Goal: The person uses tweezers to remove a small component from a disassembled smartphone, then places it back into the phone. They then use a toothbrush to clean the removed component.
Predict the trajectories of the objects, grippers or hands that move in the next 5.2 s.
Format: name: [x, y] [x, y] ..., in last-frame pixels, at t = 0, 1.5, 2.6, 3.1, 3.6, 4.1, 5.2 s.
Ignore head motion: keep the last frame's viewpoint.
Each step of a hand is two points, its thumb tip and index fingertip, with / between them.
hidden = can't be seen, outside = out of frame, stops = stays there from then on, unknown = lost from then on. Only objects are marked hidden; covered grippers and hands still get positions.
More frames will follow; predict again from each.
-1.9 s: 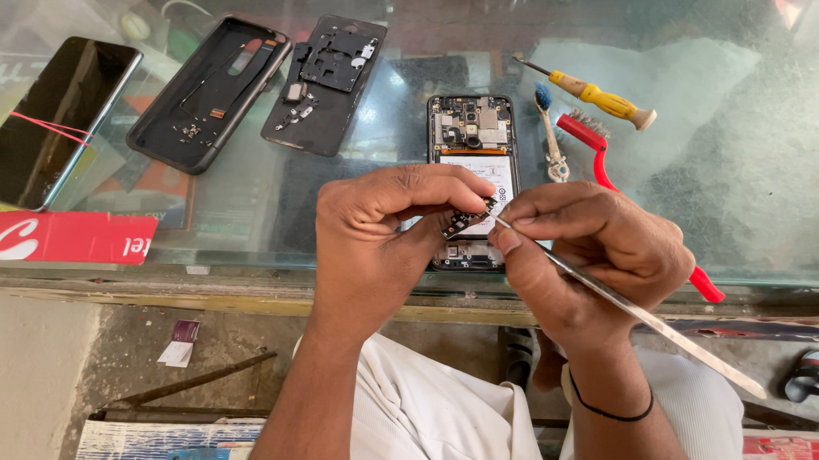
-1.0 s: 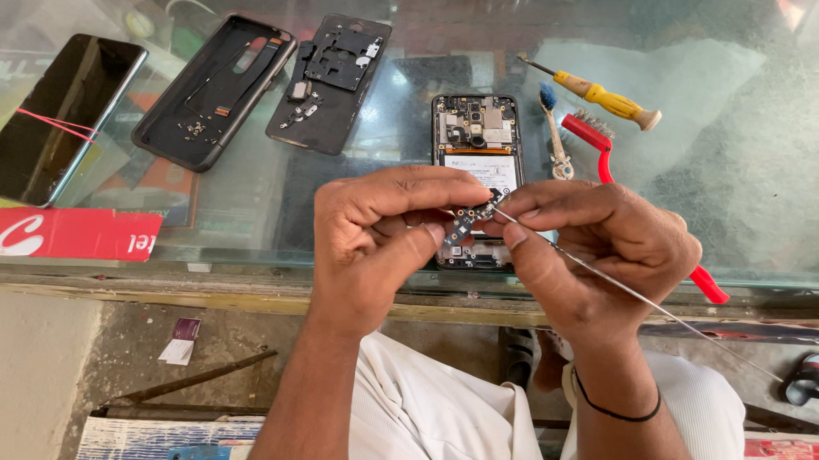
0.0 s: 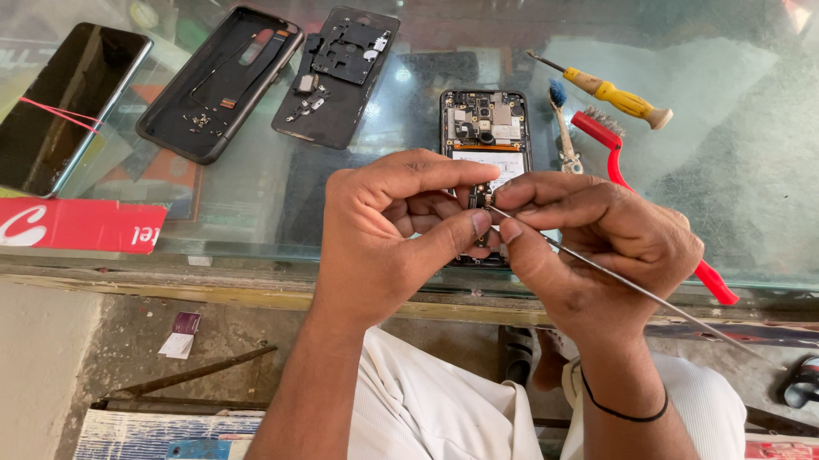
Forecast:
long thin metal tool: [624, 281] [619, 279] [634, 288] [635, 284] [637, 288] [643, 288] [643, 286]

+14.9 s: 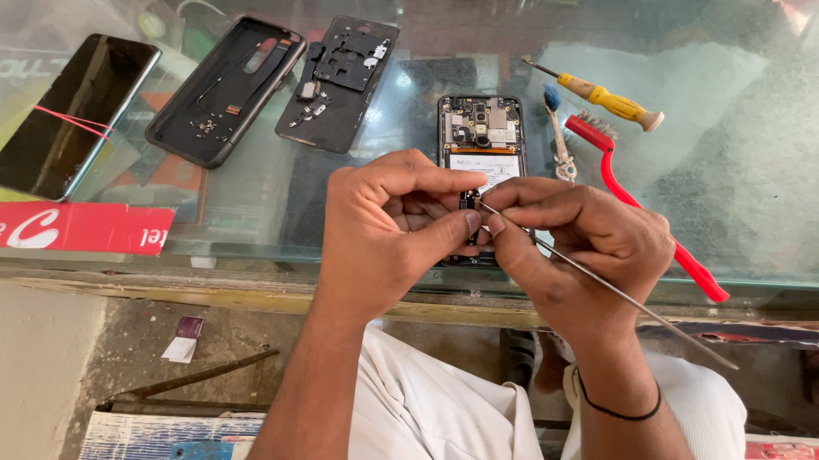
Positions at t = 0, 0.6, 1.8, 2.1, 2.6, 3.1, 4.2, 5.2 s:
long thin metal tool: [608, 286] [611, 296] [612, 296] [608, 289] [614, 291] [607, 289] [613, 297] [632, 300]
right hand: [502, 219]/[521, 223] [497, 217]/[520, 225] [499, 220]/[518, 223] [498, 220]/[517, 223] [499, 220]/[519, 224] [496, 220]/[513, 220] [498, 226]/[514, 226] [541, 225]/[553, 221]

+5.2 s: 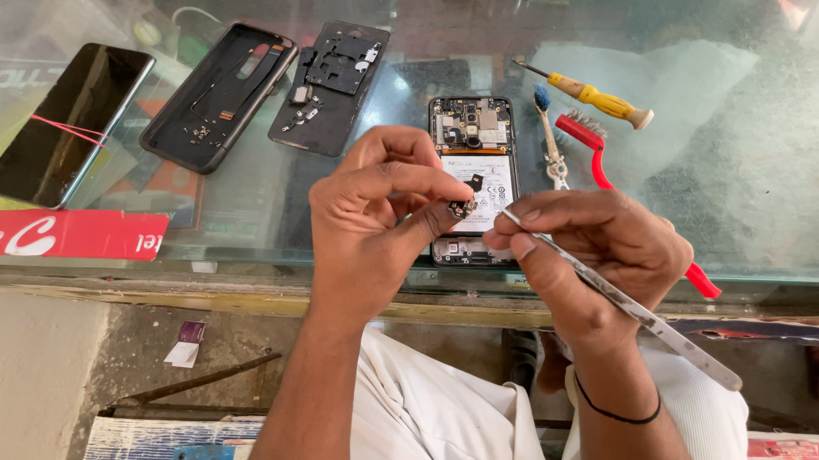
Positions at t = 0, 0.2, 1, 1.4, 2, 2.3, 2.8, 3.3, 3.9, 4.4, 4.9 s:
long thin metal tool: [617, 296] [608, 296] stops
left hand: [457, 210]/[462, 189] [459, 207]/[465, 187] [469, 220]/[466, 188] [467, 220]/[465, 191] [471, 221]/[468, 190] stops
right hand: [527, 223]/[539, 219] [516, 232]/[532, 231] [498, 227]/[515, 228] [496, 226]/[511, 226] [495, 227]/[514, 227] [492, 226]/[512, 231] stops

